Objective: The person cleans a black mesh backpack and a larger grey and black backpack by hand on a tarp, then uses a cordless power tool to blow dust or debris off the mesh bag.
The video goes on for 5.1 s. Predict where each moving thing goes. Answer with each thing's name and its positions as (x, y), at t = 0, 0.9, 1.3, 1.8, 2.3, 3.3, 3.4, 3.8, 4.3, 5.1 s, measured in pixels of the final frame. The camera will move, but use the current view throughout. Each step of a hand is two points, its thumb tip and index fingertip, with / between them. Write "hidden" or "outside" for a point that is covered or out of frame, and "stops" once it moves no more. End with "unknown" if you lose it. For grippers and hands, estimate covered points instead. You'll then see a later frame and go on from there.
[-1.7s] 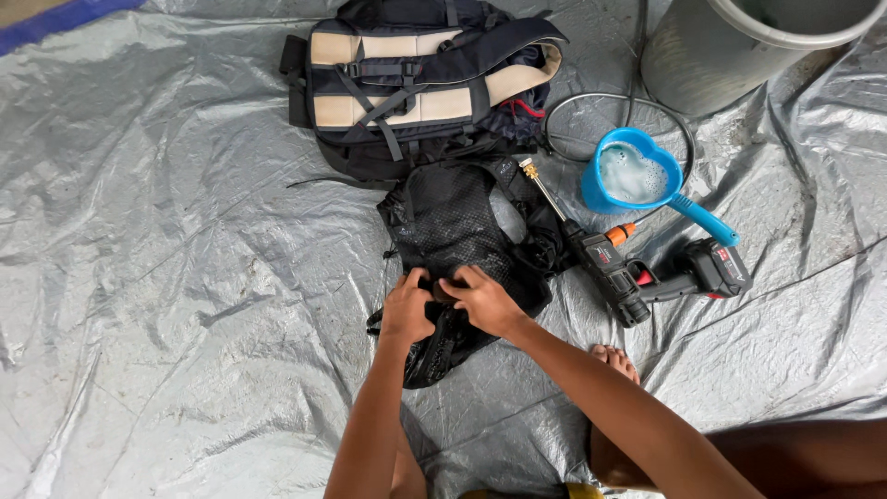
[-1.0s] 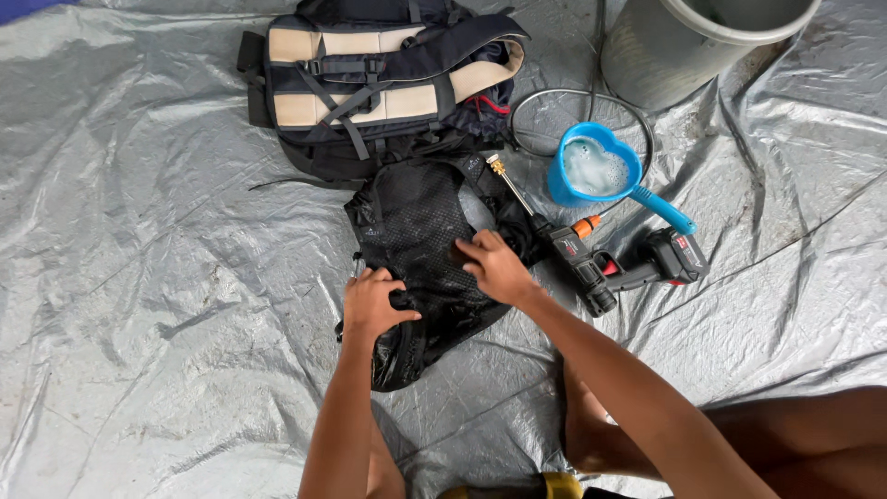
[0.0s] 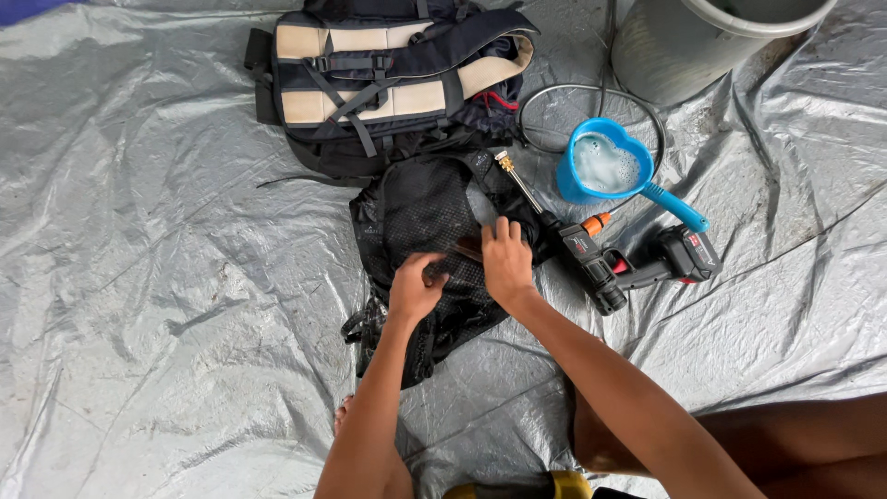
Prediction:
brown wooden scrub brush: (475, 249) (481, 276) (469, 253) (491, 276) (571, 147) (583, 178) (580, 175) (583, 135) (424, 267) (425, 292)
left hand: (446, 276)/(445, 256) (390, 300)/(384, 263) (392, 290)/(396, 249) (424, 287)/(401, 253) (453, 313)/(441, 299) (564, 233)/(576, 178) (565, 234)/(576, 181) (498, 230)/(484, 185) (434, 311)/(393, 254) (424, 327)/(388, 269)
right hand: (495, 257)/(491, 235) (497, 276)/(487, 262) (485, 266)/(470, 232) (512, 286)/(493, 258) (557, 157)/(586, 146) (580, 184)/(587, 171) (579, 182)/(587, 170) (577, 154)/(598, 132) (430, 281)/(416, 255) (431, 302)/(418, 277)

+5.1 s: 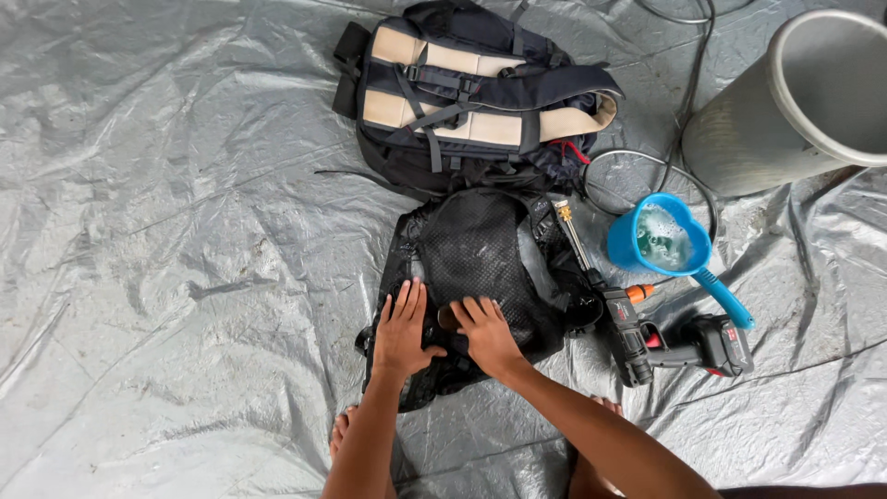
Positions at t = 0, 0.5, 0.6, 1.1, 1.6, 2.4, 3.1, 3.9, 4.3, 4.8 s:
brown wooden scrub brush: (453, 317) (439, 275) (445, 313) (443, 232) (447, 216) (475, 228) (481, 317) (485, 334) (460, 299) (457, 293)
left hand: (446, 353)/(425, 286) (448, 361)/(430, 292) (447, 360)/(428, 290) (446, 362)/(440, 295) (446, 362)/(442, 292) (438, 364)/(456, 286) (439, 361)/(461, 284) (442, 354)/(462, 287) (437, 332)/(458, 292) (429, 326)/(446, 273)
right hand: (456, 328)/(450, 301) (441, 283)/(436, 260) (449, 321)/(441, 297) (432, 254)/(431, 236) (440, 233)/(436, 218) (476, 247)/(473, 222) (485, 327)/(480, 306) (484, 347)/(475, 325) (463, 323)/(463, 295) (461, 304)/(453, 281)

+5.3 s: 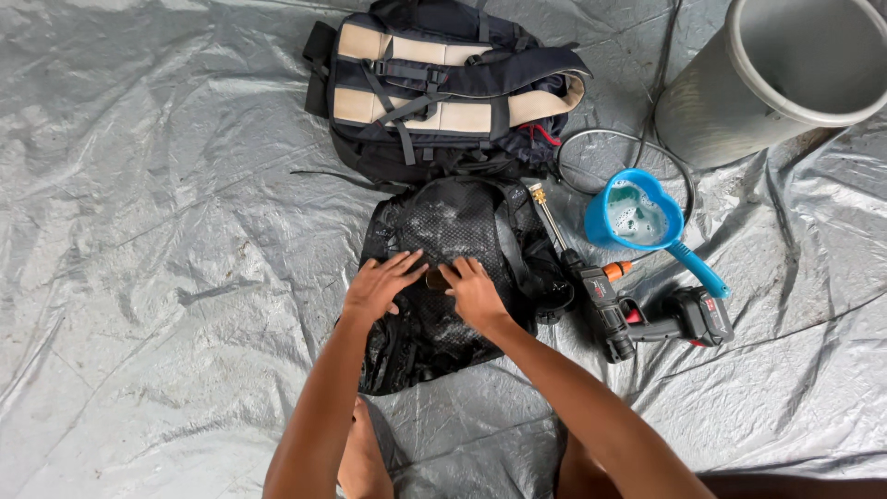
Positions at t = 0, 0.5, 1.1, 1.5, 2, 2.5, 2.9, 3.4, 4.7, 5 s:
brown wooden scrub brush: (442, 279) (442, 311) (433, 295) (430, 358) (417, 355) (475, 310) (484, 284) (487, 228) (478, 295) (435, 302)
left hand: (412, 326)/(427, 263) (392, 312)/(422, 259) (390, 314)/(421, 260) (391, 315)/(423, 261) (390, 316)/(420, 261) (390, 312)/(422, 260) (436, 291)/(410, 248) (425, 247)/(413, 239) (432, 312)/(431, 298) (419, 317)/(422, 266)
right hand: (447, 291)/(442, 267) (440, 327)/(430, 304) (431, 306)/(416, 290) (438, 366)/(422, 344) (421, 366)/(407, 342) (480, 325)/(472, 300) (480, 298)/(487, 274) (480, 242)/(490, 218) (486, 312)/(477, 285) (435, 310)/(426, 286)

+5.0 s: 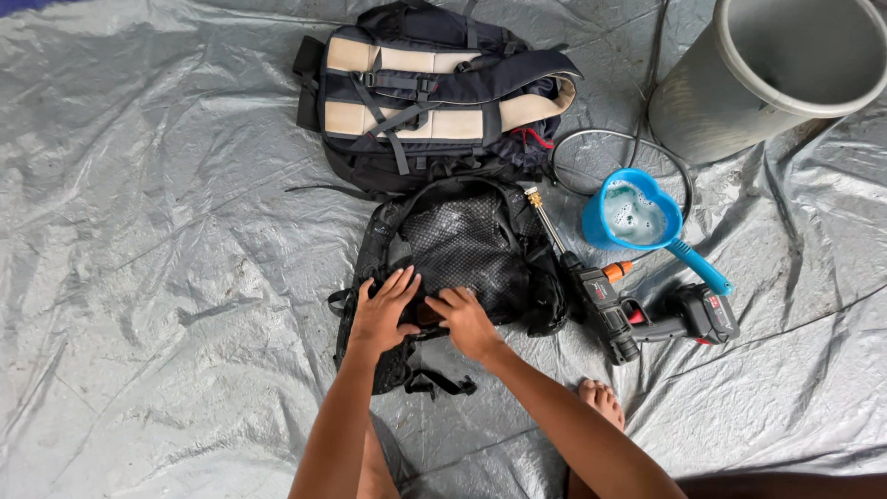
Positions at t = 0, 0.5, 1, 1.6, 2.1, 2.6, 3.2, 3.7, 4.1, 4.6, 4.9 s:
brown wooden scrub brush: (434, 313) (433, 317) (426, 334) (450, 328) (475, 308) (482, 300) (500, 258) (495, 255) (495, 319) (491, 317) (489, 245)
left hand: (418, 329)/(420, 277) (417, 336)/(417, 274) (410, 330)/(420, 273) (420, 333)/(421, 272) (415, 331)/(426, 269) (459, 325)/(462, 266) (480, 345)/(477, 270) (480, 344)/(476, 269) (472, 341)/(478, 267) (470, 342)/(477, 268) (483, 343)/(475, 274)
right hand: (434, 322)/(424, 298) (428, 323)/(423, 298) (434, 343)/(417, 325) (462, 349)/(447, 317) (468, 326)/(480, 297) (471, 299)/(479, 273) (490, 256)/(502, 235) (484, 257)/(496, 233) (483, 324)/(491, 297) (482, 321)/(490, 296) (474, 245)/(480, 221)

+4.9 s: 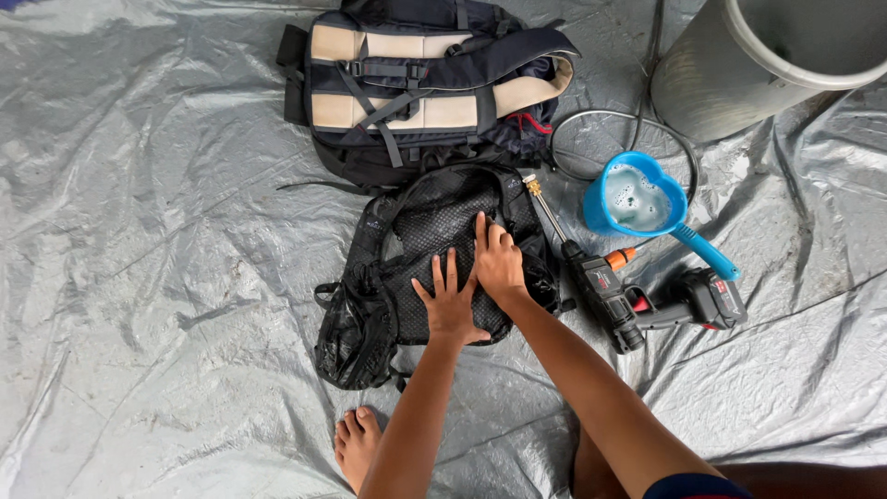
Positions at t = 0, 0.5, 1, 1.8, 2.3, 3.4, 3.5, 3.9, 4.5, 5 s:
black mesh backpack: (441, 266) (439, 267) (438, 266) (437, 266) (440, 268) (443, 264) (450, 259) (461, 256) stops
brown wooden scrub brush: (489, 236) (499, 283) (496, 307) (493, 277) (492, 305) (630, 197) stops
left hand: (487, 335)/(477, 265) (483, 335)/(479, 257) (475, 332)/(479, 258) (483, 334)/(476, 258) (468, 329)/(467, 256) (390, 294)/(370, 291) (399, 285)/(380, 284) (475, 282)/(454, 251) (456, 311)/(459, 286) (563, 325)/(579, 284)
right hand: (475, 236)/(480, 210) (486, 285)/(491, 258) (485, 312)/(491, 285) (481, 278)/(488, 252) (483, 310)/(489, 283) (492, 283)/(510, 258) (506, 281)/(509, 260) (516, 293)/(519, 262) (513, 285)/(518, 264) (579, 307)/(593, 269)

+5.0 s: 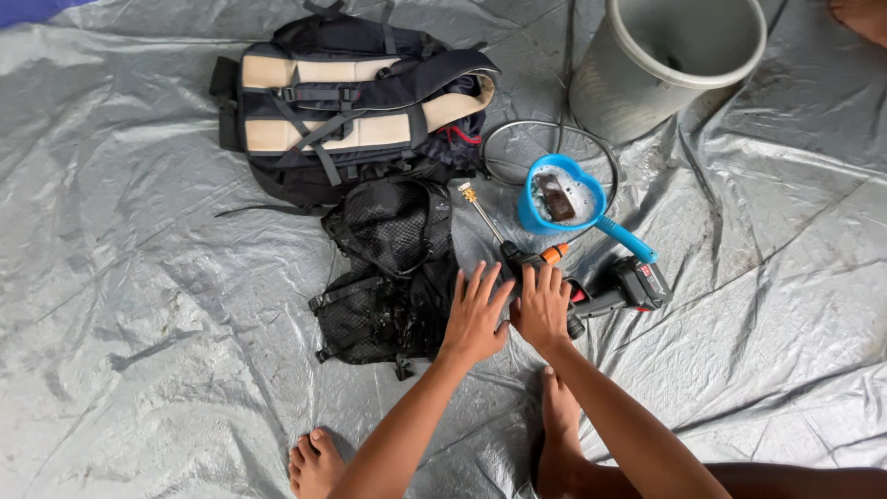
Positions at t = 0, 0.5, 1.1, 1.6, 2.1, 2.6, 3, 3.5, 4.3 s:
cordless pressure washer gun: (549, 291) (555, 296) (551, 300) (548, 306) (531, 315) (468, 309) (467, 307) (451, 312) (454, 305)
left hand: (503, 324)/(513, 283) (541, 295)/(552, 263) (531, 317)/(543, 268) (526, 310)/(546, 273) (433, 267)/(407, 241) (407, 300)/(356, 245) (395, 275)/(369, 224) (394, 273)/(364, 229) (388, 277)/(360, 231)
right hand: (520, 307)/(528, 269) (552, 338)/(566, 285) (583, 340)/(564, 297) (570, 318)/(560, 296) (556, 331)/(554, 317) (514, 323)/(503, 315) (508, 338)/(507, 326) (503, 343)/(493, 328) (505, 344)/(502, 320)

